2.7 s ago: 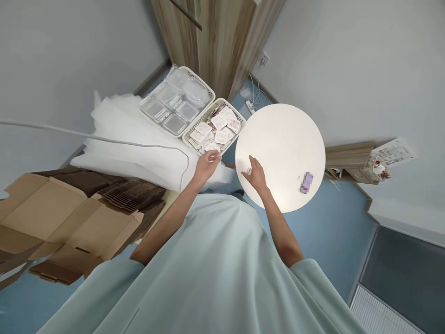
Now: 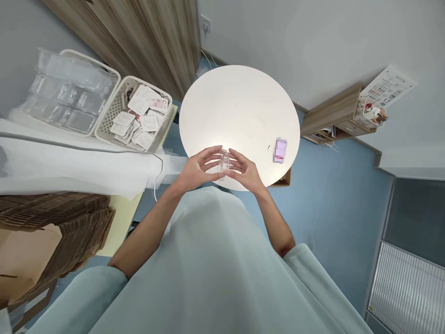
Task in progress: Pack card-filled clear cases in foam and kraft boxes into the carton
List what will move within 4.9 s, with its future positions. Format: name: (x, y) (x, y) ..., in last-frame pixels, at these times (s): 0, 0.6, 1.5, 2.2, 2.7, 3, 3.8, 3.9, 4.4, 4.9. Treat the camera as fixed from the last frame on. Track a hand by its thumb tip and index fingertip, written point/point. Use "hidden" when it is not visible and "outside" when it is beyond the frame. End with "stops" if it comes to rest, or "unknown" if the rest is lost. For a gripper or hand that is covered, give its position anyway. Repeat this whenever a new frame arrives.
clear hinged plastic case: (225, 162) (242, 160) (216, 155) (150, 161) (150, 162) (183, 155) (228, 150) (228, 150) (226, 154) (221, 155)
press-on nail card: hidden hidden hidden (209, 155) (212, 158) (226, 157) (229, 158) (228, 160) (225, 164) (220, 165)
left hand: (227, 177)/(225, 148) (239, 167)/(232, 148) (210, 148)/(212, 148) (140, 154)/(146, 153) (148, 158)/(151, 155) (184, 152)/(185, 150) (225, 147)/(227, 145) (225, 147)/(227, 144) (222, 150)/(225, 147) (216, 151)/(220, 147)
right hand: (223, 171)/(225, 146) (242, 167)/(250, 143) (227, 172)/(224, 166) (208, 158)/(210, 152) (215, 159)/(215, 155) (228, 157)/(232, 155) (235, 158)/(235, 154) (235, 159)/(233, 155) (231, 162)/(229, 157) (226, 163)/(223, 160)

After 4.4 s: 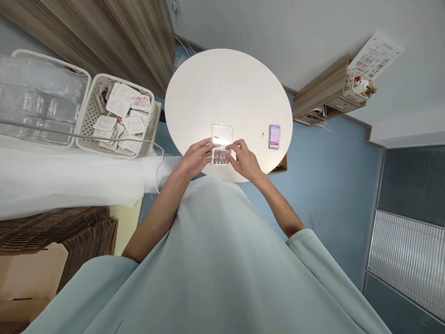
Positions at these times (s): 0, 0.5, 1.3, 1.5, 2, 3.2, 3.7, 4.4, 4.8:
clear hinged plastic case: (222, 146) (218, 147) (214, 153) (213, 152) (210, 158) (214, 155) (201, 155) (200, 156) (198, 157)
press-on nail card: (221, 157) (216, 159) (212, 166) (210, 165) (208, 160) (213, 155) (200, 155) (198, 155) (194, 158)
left hand: (217, 143)/(219, 139) (211, 145)/(214, 140) (206, 153)/(210, 149) (204, 153)/(208, 148) (199, 146)/(206, 145) (210, 160)/(205, 155) (196, 159)/(191, 155) (195, 163)/(194, 158) (175, 167)/(176, 161)
right hand: (227, 154)/(225, 149) (223, 155)/(219, 153) (217, 130)/(221, 140) (218, 128)/(219, 135) (216, 166)/(217, 160) (218, 160)/(222, 166) (205, 160)/(206, 166) (205, 162)/(205, 165) (196, 160)/(196, 163)

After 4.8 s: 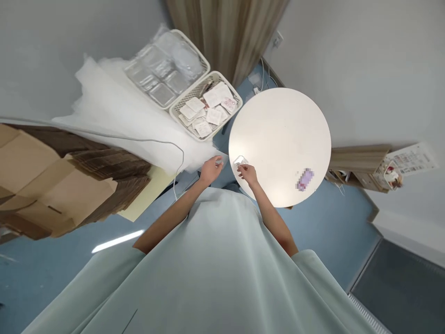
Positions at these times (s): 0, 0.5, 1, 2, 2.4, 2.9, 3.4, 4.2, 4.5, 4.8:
white foam sheet: hidden (136, 118) (139, 121) (153, 118) (226, 105) (288, 136) (289, 146) (276, 151) (273, 152) (272, 155)
left hand: (222, 163)/(224, 158) (167, 149)/(157, 138) (172, 149)/(165, 141) (173, 125)/(180, 129) (236, 141)/(239, 137) (281, 150)/(281, 161) (275, 154)/(270, 150) (261, 148)/(259, 147) (259, 151)/(258, 147) (253, 160)/(253, 152)
right hand: (239, 166)/(237, 168) (198, 155)/(198, 157) (191, 154)/(191, 156) (186, 126)/(194, 131) (243, 148)/(250, 142) (287, 163)/(281, 164) (293, 162)/(288, 165) (284, 161)/(283, 164) (281, 163)/(282, 164) (278, 175)/(280, 173)

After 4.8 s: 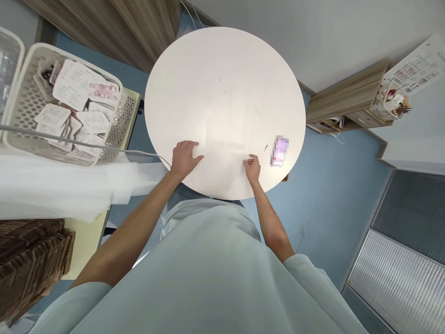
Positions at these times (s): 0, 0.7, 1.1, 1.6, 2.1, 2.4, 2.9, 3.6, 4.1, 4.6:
clear hinged plastic case: hidden (209, 172) (225, 176) (223, 179) hidden hidden hidden hidden hidden hidden
press-on nail card: hidden (209, 169) (224, 172) (222, 174) hidden hidden hidden hidden hidden hidden
white foam sheet: (226, 139) (230, 142) (230, 141) (228, 137) (220, 135) (221, 137) (219, 138) (222, 138) (217, 140) (215, 139)
left hand: (202, 155)/(200, 144) (208, 178)/(210, 163) (220, 181)/(226, 169) (222, 179)/(224, 168) (214, 173)/(214, 174) (212, 171)/(212, 171) (212, 172)/(211, 171) (219, 187)/(226, 171) (221, 183)/(223, 171) (214, 169)/(211, 166)
right hand: (245, 160)/(248, 156) (248, 166)/(251, 162) (247, 177)/(247, 179) (225, 183)/(225, 186) (214, 185)/(216, 186) (227, 177)/(229, 177) (225, 175)/(229, 180) (228, 174)/(228, 179) (230, 181)/(224, 172) (225, 165)/(226, 165)

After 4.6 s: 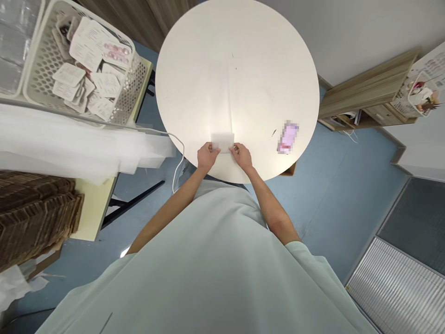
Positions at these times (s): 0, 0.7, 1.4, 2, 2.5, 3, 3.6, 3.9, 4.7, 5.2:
white foam sheet: (222, 119) (223, 120) (222, 126) (222, 123) (222, 139) (221, 132) (222, 128) (222, 144) (220, 136) (218, 139)
left hand: (219, 150)/(216, 147) (221, 149)/(227, 140) (219, 149)/(216, 149) (220, 143)/(225, 135) (218, 169)/(222, 155) (218, 148)/(213, 148) (217, 147)/(219, 134) (218, 166)/(220, 151) (218, 143)/(213, 148) (217, 146)/(211, 143)
right hand: (230, 147)/(231, 147) (226, 152)/(224, 141) (229, 148)/(229, 146) (227, 143)/(223, 136) (226, 166)/(223, 156) (227, 146)/(227, 146) (225, 147)/(222, 136) (225, 164)/(223, 153) (227, 140)/(224, 131) (224, 147)/(226, 148)

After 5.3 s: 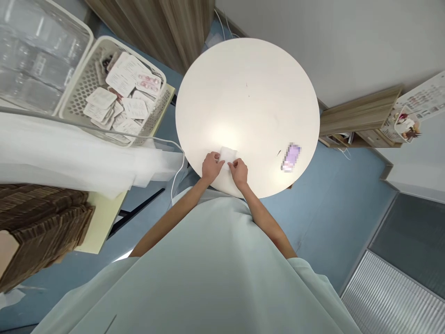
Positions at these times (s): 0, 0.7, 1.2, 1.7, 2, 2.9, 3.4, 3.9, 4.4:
white foam sheet: (227, 155) (203, 151) stops
left hand: (223, 160)/(220, 156) (187, 156)/(191, 152) (177, 172)/(180, 169) (107, 196)/(119, 185) (6, 250)/(0, 233) (4, 245)/(33, 229) (6, 250)/(35, 231) outside (102, 240)/(131, 223)
right hand: (229, 162)/(231, 165) (208, 158)/(212, 160) (225, 166)/(226, 167) (192, 179)/(194, 178) (90, 218)/(103, 209) (8, 256)/(16, 249) (58, 235)/(59, 228) outside (145, 213)/(161, 197)

